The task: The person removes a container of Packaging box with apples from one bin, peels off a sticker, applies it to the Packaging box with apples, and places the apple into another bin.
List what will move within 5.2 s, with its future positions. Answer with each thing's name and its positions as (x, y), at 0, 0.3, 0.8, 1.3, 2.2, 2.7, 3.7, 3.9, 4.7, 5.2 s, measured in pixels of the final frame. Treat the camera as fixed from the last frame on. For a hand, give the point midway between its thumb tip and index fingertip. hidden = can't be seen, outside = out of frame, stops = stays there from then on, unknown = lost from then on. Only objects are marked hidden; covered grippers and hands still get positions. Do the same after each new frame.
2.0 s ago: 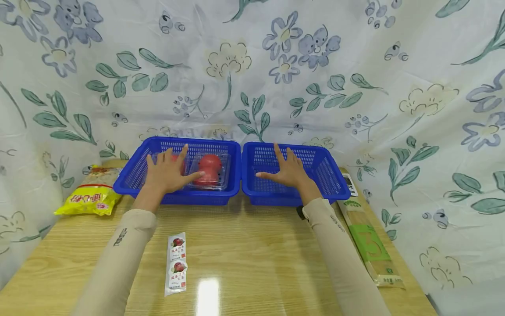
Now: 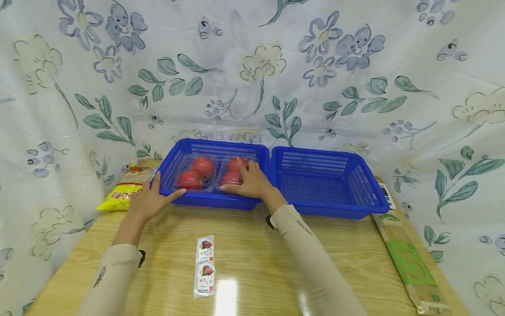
right hand: (225, 172) (215, 174) (206, 175) (203, 176) (199, 177) (197, 175) (192, 167) (190, 167) (183, 167) (187, 166)

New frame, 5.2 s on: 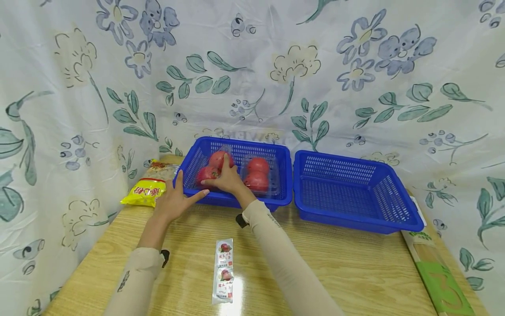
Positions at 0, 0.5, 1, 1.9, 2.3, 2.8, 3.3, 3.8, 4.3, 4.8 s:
clear plastic box of apples: (215, 169) (216, 168) (219, 161) (256, 167) (262, 170) (267, 182) (274, 194) (272, 209) (272, 216) (275, 220)
left hand: (186, 180) (187, 180) (186, 180) (187, 180) (192, 175) (222, 170) (241, 181) (244, 197) (244, 208) (248, 215)
right hand: (210, 166) (214, 162) (221, 156) (268, 162) (276, 164) (284, 174) (292, 185) (291, 196) (293, 199) (307, 201)

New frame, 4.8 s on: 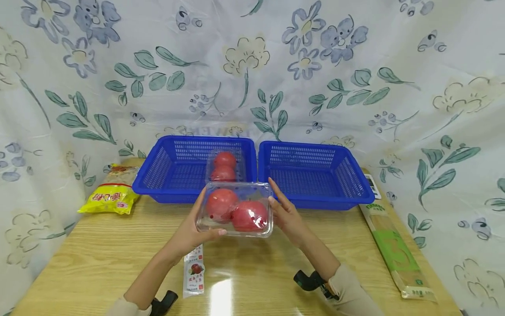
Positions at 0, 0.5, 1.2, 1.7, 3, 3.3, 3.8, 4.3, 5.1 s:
clear plastic box of apples: (236, 210) (244, 217) (246, 224) (246, 223) stops
white sticker backing strip: (194, 269) (194, 269) (194, 269) (194, 269) (194, 269) (194, 269) (192, 264) (189, 266) (199, 256)
apple label sticker: (195, 253) (195, 253) (195, 253) (195, 253) (195, 253) (195, 253) (195, 253) (190, 249) (193, 241)
left hand: (209, 208) (217, 216) (220, 225) (222, 224) (206, 222) (189, 239) (188, 245) (186, 248) (189, 240)
right hand: (266, 188) (268, 201) (262, 223) (262, 221) (264, 222) (267, 221) (270, 221) (269, 220) (266, 214)

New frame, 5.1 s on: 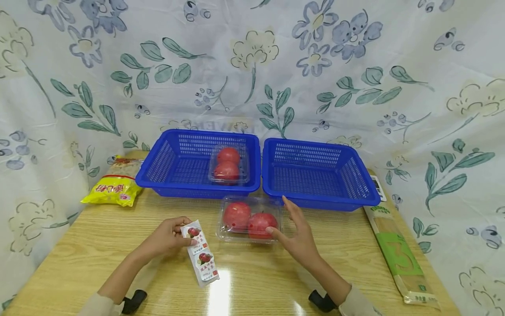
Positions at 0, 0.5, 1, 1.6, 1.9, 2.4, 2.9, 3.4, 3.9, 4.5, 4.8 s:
white sticker backing strip: (200, 253) (224, 256) (236, 263) (247, 269) (253, 254) (255, 246) (256, 243) (255, 247) (249, 239) (209, 224) (208, 233)
apple label sticker: (195, 237) (219, 237) (231, 243) (242, 247) (251, 235) (256, 229) (256, 227) (252, 227) (255, 216) (263, 205) (259, 207)
left hand: (191, 236) (213, 235) (225, 241) (235, 240) (237, 242) (244, 248) (245, 248) (242, 254) (235, 244) (194, 226) (192, 234)
right hand: (269, 213) (236, 242) (233, 252) (230, 260) (238, 245) (242, 238) (242, 235) (239, 237) (249, 226) (256, 215) (252, 217)

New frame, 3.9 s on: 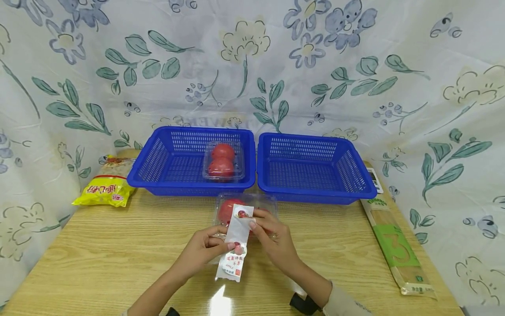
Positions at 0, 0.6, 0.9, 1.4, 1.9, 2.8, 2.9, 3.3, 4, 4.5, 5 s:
white sticker backing strip: (235, 243) (196, 227) (197, 235) (193, 248) stops
apple label sticker: (245, 217) (254, 204) (250, 206) (247, 208) (243, 206) (247, 209) (246, 210) (246, 211) (246, 212) stops
left hand: (229, 242) (188, 225) (187, 234) (207, 206) (234, 200) (241, 199) (241, 200) (243, 202) (241, 201) (239, 209) (242, 215)
right hand: (243, 224) (250, 213) (246, 215) (242, 216) (241, 214) (244, 220) (243, 220) (243, 220) (244, 223) (244, 213) (243, 215)

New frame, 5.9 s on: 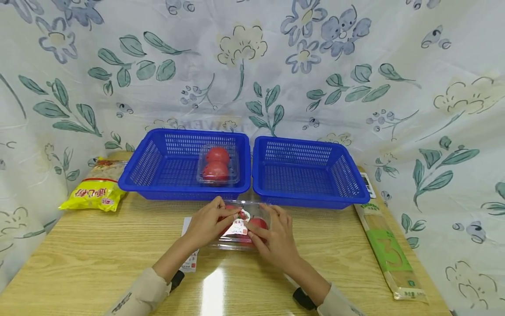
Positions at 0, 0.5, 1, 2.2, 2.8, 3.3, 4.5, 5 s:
clear plastic box of apples: (241, 226) (241, 227) (241, 227) (240, 234) (233, 238) (236, 244) (292, 159) (288, 163)
apple label sticker: (241, 223) (241, 223) (241, 221) (237, 228) (228, 231) (234, 237) (291, 149) (286, 154)
left hand: (233, 213) (235, 219) (229, 218) (212, 227) (206, 224) (213, 225) (252, 184) (261, 181)
right hand: (241, 230) (240, 244) (252, 229) (257, 225) (252, 238) (252, 244) (300, 166) (295, 165)

